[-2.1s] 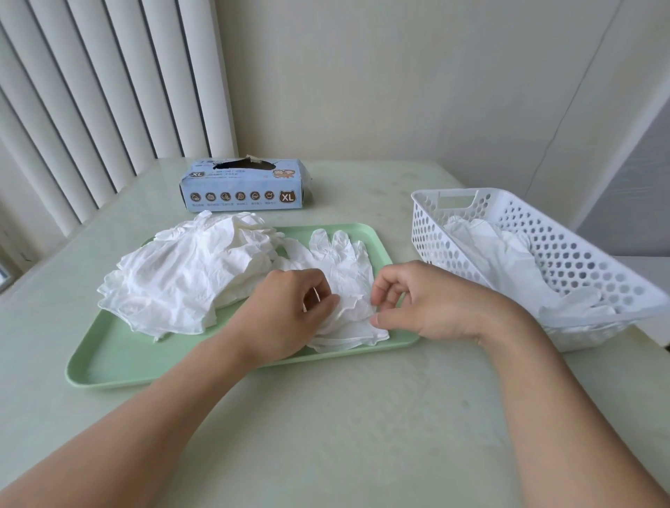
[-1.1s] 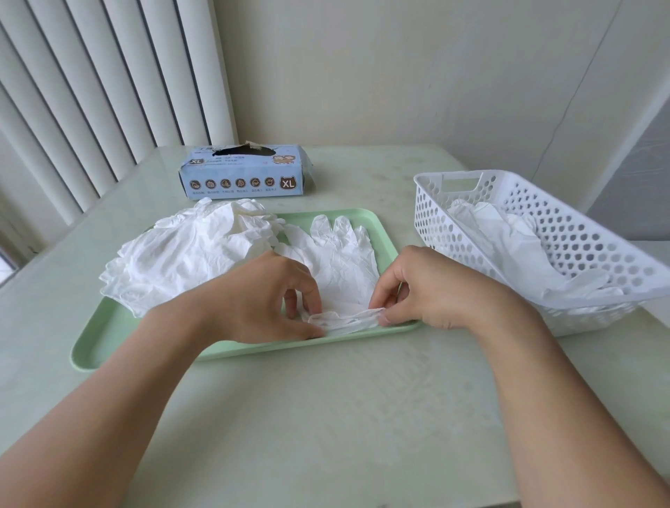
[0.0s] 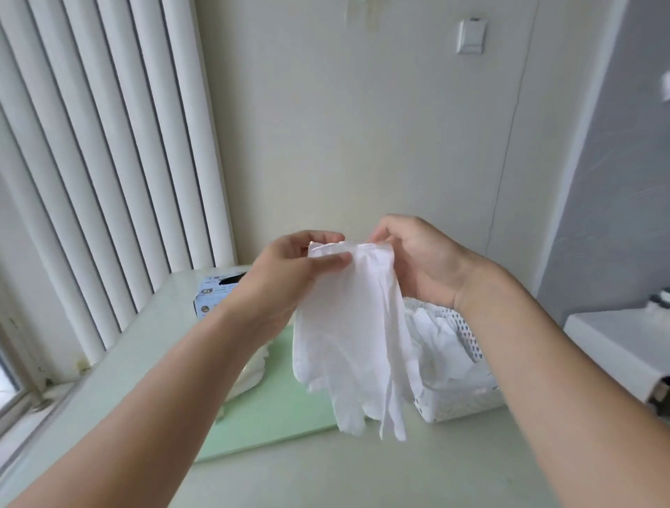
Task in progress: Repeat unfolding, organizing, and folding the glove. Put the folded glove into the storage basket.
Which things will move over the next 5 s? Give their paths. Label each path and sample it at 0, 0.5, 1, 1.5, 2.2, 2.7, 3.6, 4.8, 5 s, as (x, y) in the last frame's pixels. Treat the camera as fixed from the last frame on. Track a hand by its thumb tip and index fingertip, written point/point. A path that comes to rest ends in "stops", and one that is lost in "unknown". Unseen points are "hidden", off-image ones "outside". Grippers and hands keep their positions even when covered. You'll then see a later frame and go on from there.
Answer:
white disposable glove pair: (351, 330) (427, 295) (418, 233) (431, 320) (431, 352) (440, 360) (433, 341) stops
white disposable glove: hidden hidden hidden hidden hidden hidden hidden (248, 349) (229, 362)
left hand: (351, 263)/(345, 247) (414, 249)/(415, 243) (414, 202)/(415, 208) (435, 359)/(433, 361) (422, 350)/(415, 342) (430, 380)/(410, 346) (213, 362)/(214, 342) (216, 364)/(201, 336) (221, 364)/(211, 332)
right hand: (363, 247)/(365, 272) (431, 234)/(414, 226) (432, 205)/(427, 203) (459, 355)/(456, 355) (445, 390)/(404, 335) (466, 405)/(409, 345) (233, 363)/(221, 354) (269, 346)/(292, 357) (233, 363)/(229, 377)

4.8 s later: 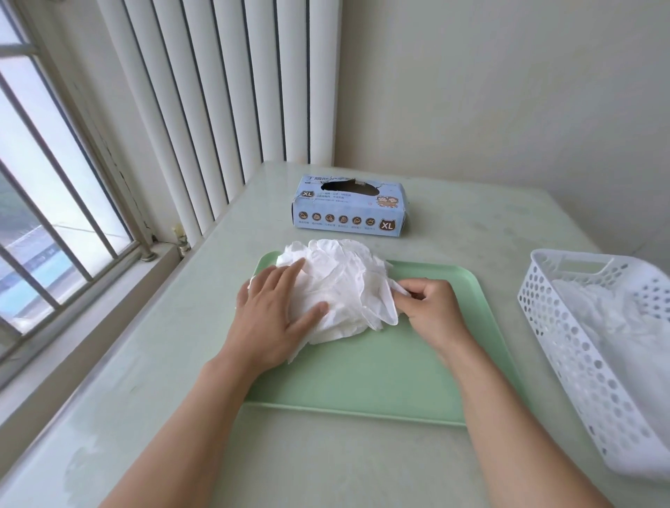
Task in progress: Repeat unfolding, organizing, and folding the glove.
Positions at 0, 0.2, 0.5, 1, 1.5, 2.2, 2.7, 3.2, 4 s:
white disposable glove: (356, 285) (339, 301) (350, 291) (474, 280) outside (623, 299) (481, 325) (482, 343) (549, 414)
left hand: (323, 300)/(303, 255) (334, 307)/(318, 256) (319, 305)/(309, 263) (292, 281)/(280, 242) (451, 222)/(460, 243) (468, 206)/(470, 183) (421, 388)/(433, 385) (444, 368)/(429, 325) (273, 269)/(279, 257)
right hand: (383, 289)/(411, 312) (341, 302)/(334, 318) (365, 294)/(349, 294) (449, 280)/(426, 268) (470, 261)/(469, 266) (481, 200)/(489, 193) (457, 371)/(437, 362) (420, 358)/(414, 322) (295, 302)/(302, 292)

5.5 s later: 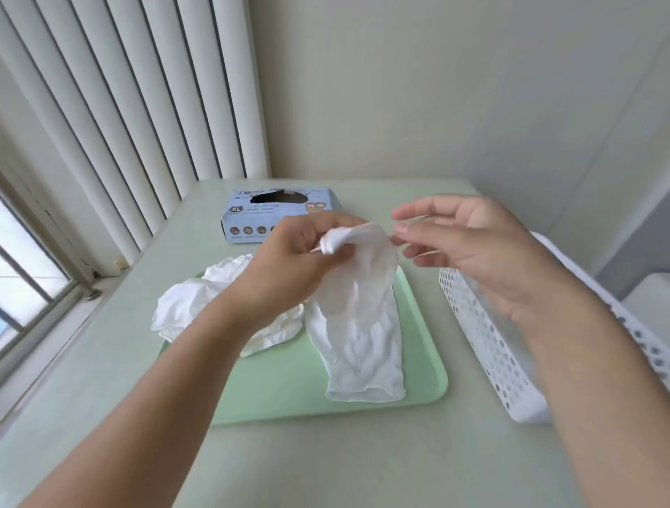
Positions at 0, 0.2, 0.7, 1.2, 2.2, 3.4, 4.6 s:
white disposable glove: (356, 278) (366, 272) (367, 311) (349, 303) (359, 321) (363, 337) (363, 342)
left hand: (342, 261)/(363, 241) (360, 256)/(377, 235) (354, 254)/(356, 244) (348, 258)/(337, 197) (385, 396)/(369, 373) (342, 341)/(327, 312) (364, 365)/(341, 317)
right hand: (389, 224)/(388, 211) (377, 253)/(364, 223) (394, 289)/(372, 234) (364, 261)/(358, 226) (387, 380)/(382, 371) (351, 279)/(344, 273) (325, 296)/(320, 270)

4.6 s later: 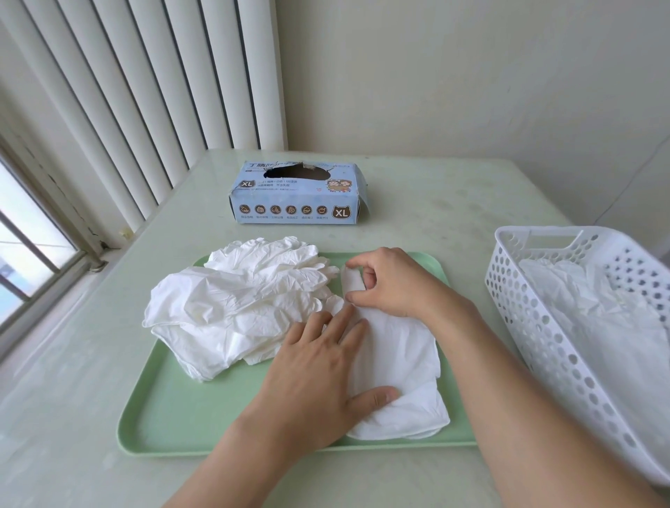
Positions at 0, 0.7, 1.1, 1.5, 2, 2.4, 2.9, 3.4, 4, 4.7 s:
white disposable glove: (393, 354) (393, 352) (392, 349) (393, 349) (397, 353) (394, 350) (395, 354) (394, 358) (394, 338) (430, 307)
left hand: (397, 389)/(366, 322) (397, 368)/(370, 313) (393, 375)/(365, 336) (394, 374)/(366, 335) (392, 381)/(371, 359) (390, 412)/(375, 385) (394, 434)/(374, 399) (400, 461)/(376, 399) (386, 398)/(384, 365) (503, 152)/(447, 161)
right hand: (347, 294)/(342, 262) (395, 273)/(399, 262) (406, 269)/(408, 267) (430, 283)/(421, 272) (360, 307)/(353, 297) (362, 302)/(348, 260) (403, 392)/(464, 395) (394, 417)/(428, 368) (403, 363)/(405, 332) (564, 133)/(535, 114)

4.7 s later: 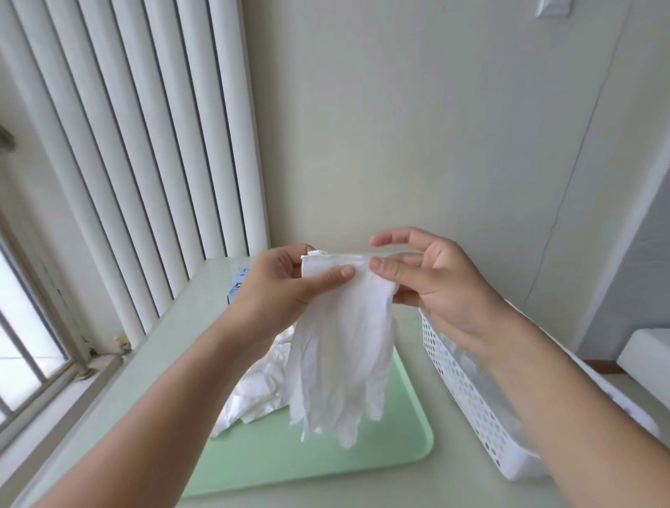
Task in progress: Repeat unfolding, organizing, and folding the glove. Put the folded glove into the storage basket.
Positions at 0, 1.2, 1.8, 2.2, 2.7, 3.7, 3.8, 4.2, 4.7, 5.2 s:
white disposable glove: (340, 346) (446, 279) (516, 232) (502, 322) (527, 368) (531, 404) (529, 401) (514, 384) (515, 388) (511, 389)
white disposable glove: (340, 340) (457, 276) (528, 225) (514, 319) (538, 367) (540, 401) (537, 399) (523, 383) (524, 386) (520, 387)
left hand: (354, 273)/(345, 273) (451, 188)/(453, 206) (519, 180)/(509, 193) (510, 356)/(506, 353) (553, 430)/(550, 425) (514, 424)/(495, 395) (513, 427)/(497, 396) (512, 429)/(489, 385) (527, 438)/(483, 388) (523, 434)/(493, 381)
right hand: (373, 265)/(372, 254) (487, 200)/(471, 201) (549, 181)/(535, 182) (545, 349)/(531, 338) (585, 418)/(560, 422) (496, 389)/(489, 372) (493, 376)/(477, 344) (520, 415)/(501, 368) (556, 464)/(495, 371) (543, 469)/(475, 363)

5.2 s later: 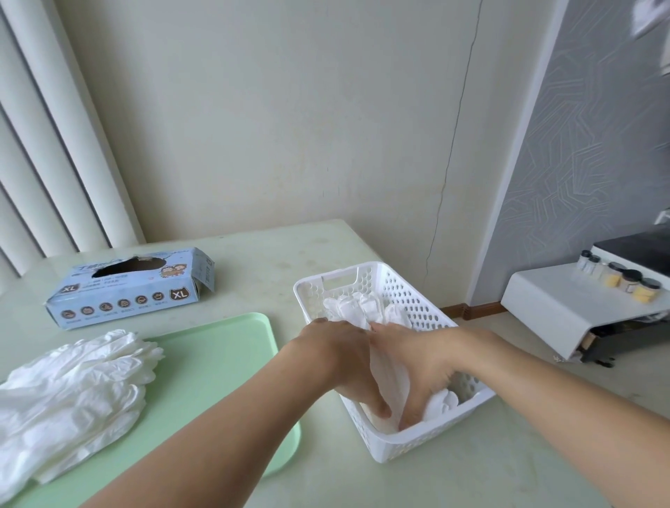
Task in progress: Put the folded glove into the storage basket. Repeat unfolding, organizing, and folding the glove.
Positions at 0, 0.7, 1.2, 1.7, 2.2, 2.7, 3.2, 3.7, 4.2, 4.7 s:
white disposable glove: (383, 361) (219, 337) stops
white disposable glove: hidden hidden (25, 415) (44, 406) (27, 407) (129, 341) (161, 355) (176, 351) (150, 371) (139, 368)
left hand: (391, 409)/(368, 356) (68, 381)/(65, 327) (27, 454)/(17, 368) (37, 466)/(25, 377) (42, 467)/(15, 371) (26, 451)/(16, 339) (174, 356)/(183, 350) (154, 343)/(168, 342) (153, 353)/(184, 349) (80, 331)/(104, 288)
right hand: (410, 441)/(349, 339) (29, 481)/(57, 357) (16, 481)/(25, 403) (73, 415)/(74, 414) (50, 394)/(53, 392) (117, 291)/(113, 301) (138, 301)/(177, 300) (204, 295)/(203, 296) (159, 414)/(155, 360) (111, 302)/(113, 321)

